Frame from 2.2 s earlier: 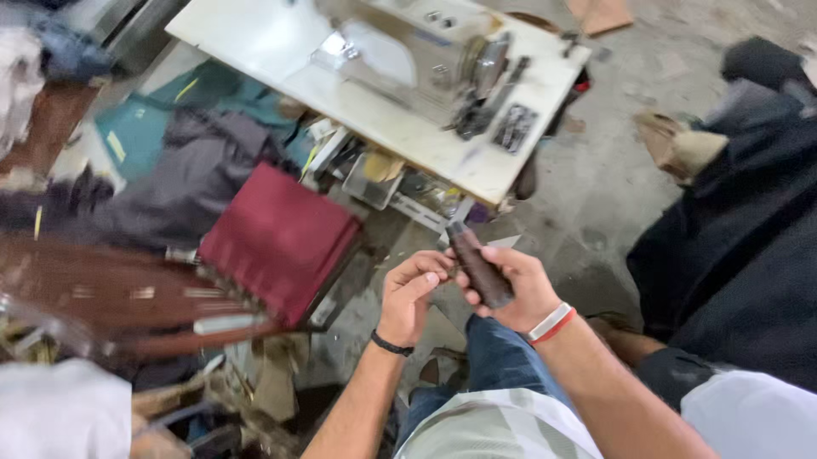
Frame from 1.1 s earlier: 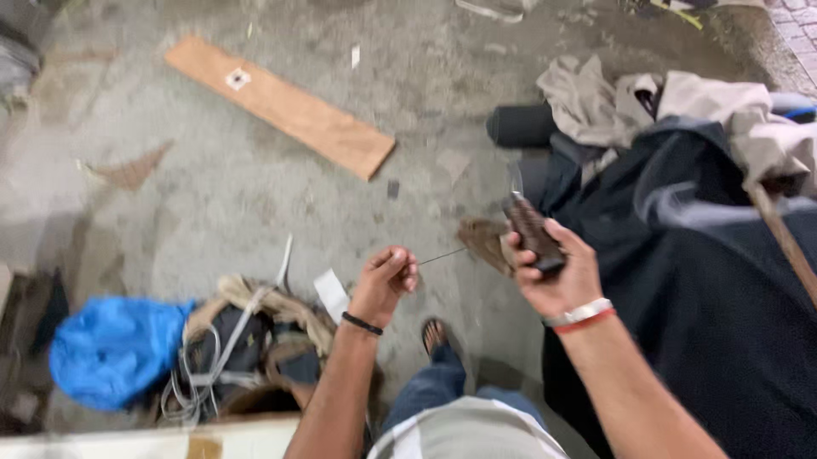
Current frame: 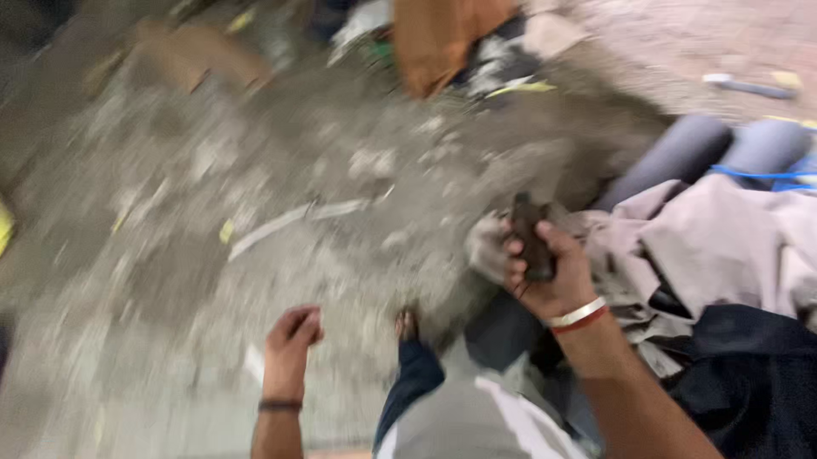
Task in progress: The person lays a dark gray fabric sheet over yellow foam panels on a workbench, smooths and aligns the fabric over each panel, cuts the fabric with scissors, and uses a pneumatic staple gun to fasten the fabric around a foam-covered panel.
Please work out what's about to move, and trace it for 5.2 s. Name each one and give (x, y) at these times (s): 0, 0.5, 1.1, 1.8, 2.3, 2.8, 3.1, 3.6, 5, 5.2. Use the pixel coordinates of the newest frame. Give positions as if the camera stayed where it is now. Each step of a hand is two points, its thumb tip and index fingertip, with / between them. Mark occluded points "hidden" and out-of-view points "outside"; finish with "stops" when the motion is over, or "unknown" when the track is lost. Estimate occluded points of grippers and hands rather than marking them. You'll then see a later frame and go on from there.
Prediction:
brown thread spool: (531, 237) (571, 76) outside outside outside outside outside outside outside outside
left hand: (316, 324)/(319, 317) (505, 95)/(518, 72) outside outside outside outside outside outside outside outside
right hand: (546, 220)/(510, 221) (585, 62)/(551, 68) outside outside outside outside outside outside outside outside

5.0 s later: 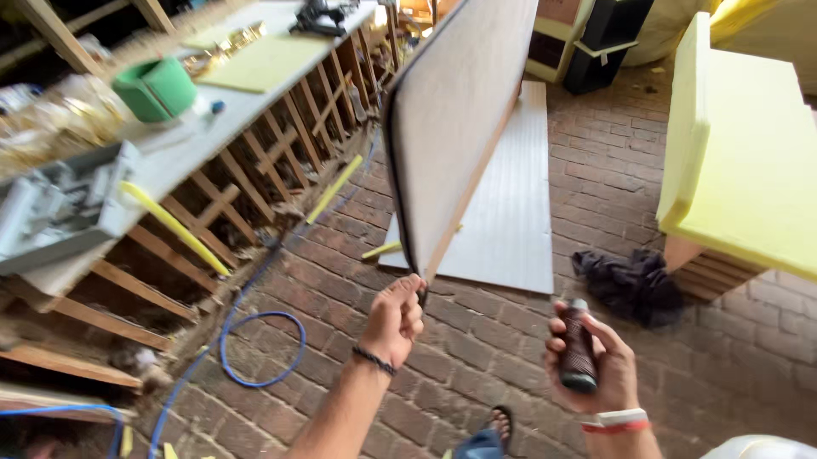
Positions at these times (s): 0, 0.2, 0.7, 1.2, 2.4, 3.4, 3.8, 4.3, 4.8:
brown thread spool: (577, 347) (584, 237) (618, 75) outside outside outside outside outside outside
left hand: (412, 277)/(418, 288) (449, 198)/(455, 207) (508, 81)/(510, 90) outside/(559, 3) outside outside outside outside (421, 2)/(420, 9)
right hand: (588, 317)/(559, 306) (590, 214)/(560, 216) (617, 63)/(606, 68) outside outside outside outside outside outside

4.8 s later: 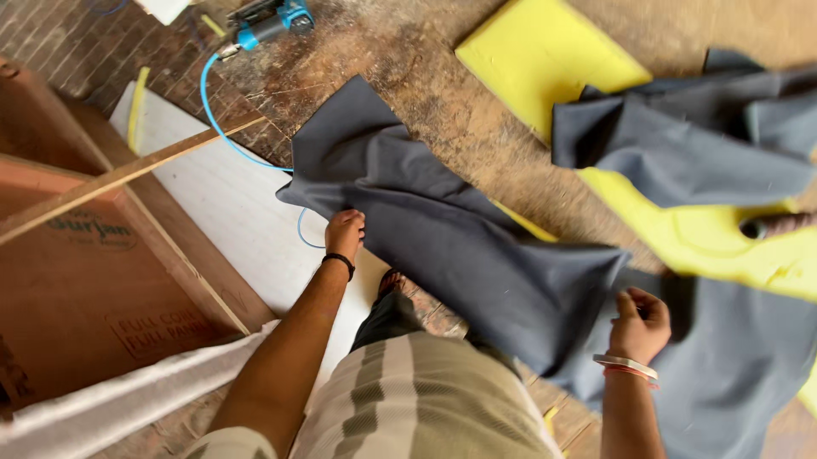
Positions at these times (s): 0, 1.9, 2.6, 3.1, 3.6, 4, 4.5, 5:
long dark gray fabric sheet: (536, 293) (556, 203) (560, 265) (446, 157) (412, 159) (414, 156) (439, 170) (450, 168)
left hand: (362, 215)/(360, 212) outside (304, 150)/(295, 157) (319, 166)/(313, 167) (308, 148)/(306, 149) (304, 135)/(306, 134) (316, 147)/(316, 151) (341, 136)/(340, 139)
right hand: (622, 293)/(629, 292) outside unknown

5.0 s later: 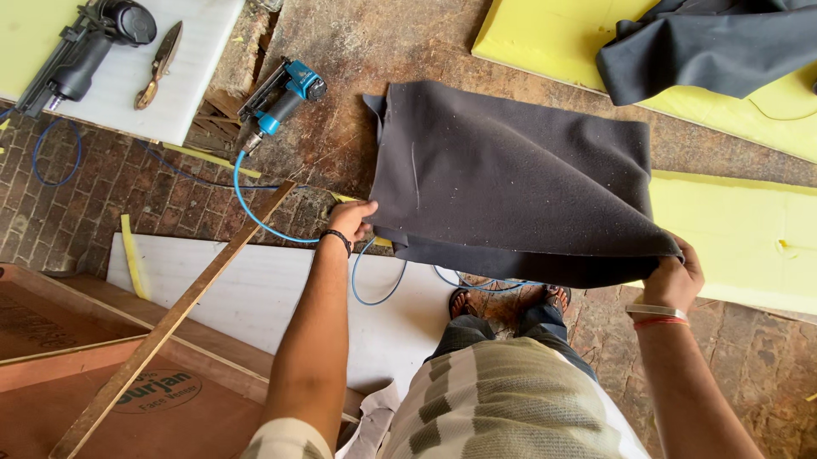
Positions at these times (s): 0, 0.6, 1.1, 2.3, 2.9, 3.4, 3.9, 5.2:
long dark gray fabric sheet: (513, 185) (508, 185) (519, 160) (518, 189) (541, 126) (503, 175) (504, 183) (529, 200)
left hand: (375, 202)/(372, 205) (375, 208)/(375, 209) (363, 150)/(361, 149) (346, 210)/(347, 208) (340, 87)/(334, 82) (345, 203)/(347, 188) (339, 208)/(342, 190) (613, 156)/(620, 158)
right hand: (665, 247)/(664, 233) (640, 271)/(661, 248) (711, 193)/(723, 164) (691, 283)/(681, 246) (776, 152)/(767, 136) (659, 269)/(650, 244) (658, 282)/(652, 256) (615, 283)/(622, 276)

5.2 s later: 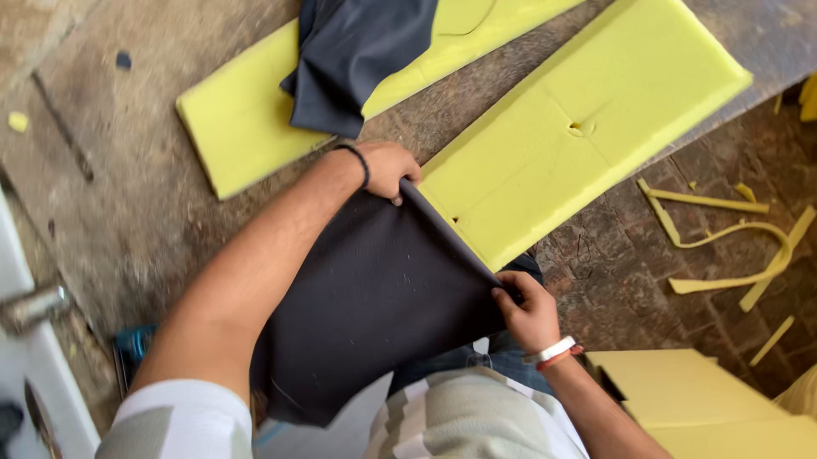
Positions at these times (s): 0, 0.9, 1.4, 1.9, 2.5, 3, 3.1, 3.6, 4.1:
long dark gray fabric sheet: (370, 300) (391, 296) (363, 285) (359, 264) (371, 313) (358, 305) (363, 306) (357, 312) (359, 316)
left hand: (399, 199)/(408, 191) (411, 186)/(413, 177) (460, 271)/(478, 259) (458, 275)/(479, 261) (420, 242)/(441, 228) (419, 249)/(436, 227) (419, 249)/(437, 225) (416, 241)/(421, 207) (416, 237)/(417, 199)
right hand: (496, 291)/(498, 278) (497, 286)/(498, 276) (495, 291)/(494, 278) (462, 315)/(477, 270) (421, 287)/(438, 247) (424, 285)/(443, 237) (425, 284)/(444, 239) (405, 267)/(423, 238) (402, 267)/(437, 232)

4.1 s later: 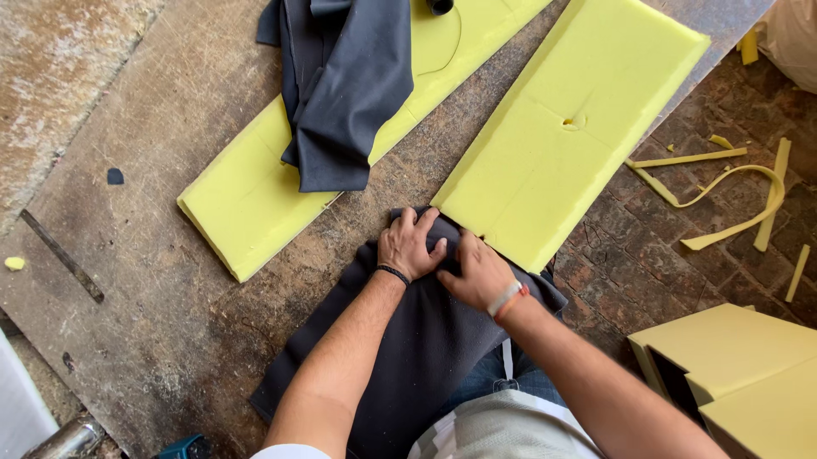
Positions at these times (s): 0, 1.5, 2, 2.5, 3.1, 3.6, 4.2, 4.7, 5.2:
long dark gray fabric sheet: (411, 338) (378, 322) (374, 318) (363, 330) (443, 220) (450, 217) (462, 227) (456, 239) (453, 242)
left hand: (442, 245)/(433, 209) (357, 366)/(327, 357) outside (295, 371)/(304, 367) (552, 165)/(545, 168) (500, 209)/(466, 173) (446, 143)/(446, 133) (387, 165)/(384, 156) (425, 135)/(408, 143)
right hand: (440, 275)/(464, 232) (406, 317)/(399, 277) (414, 305)/(405, 289) (454, 315)/(418, 258) (631, 113)/(619, 89) (616, 27)/(623, 13) (595, 167)/(601, 157) (587, 238)/(588, 246) (570, 216)/(559, 216)

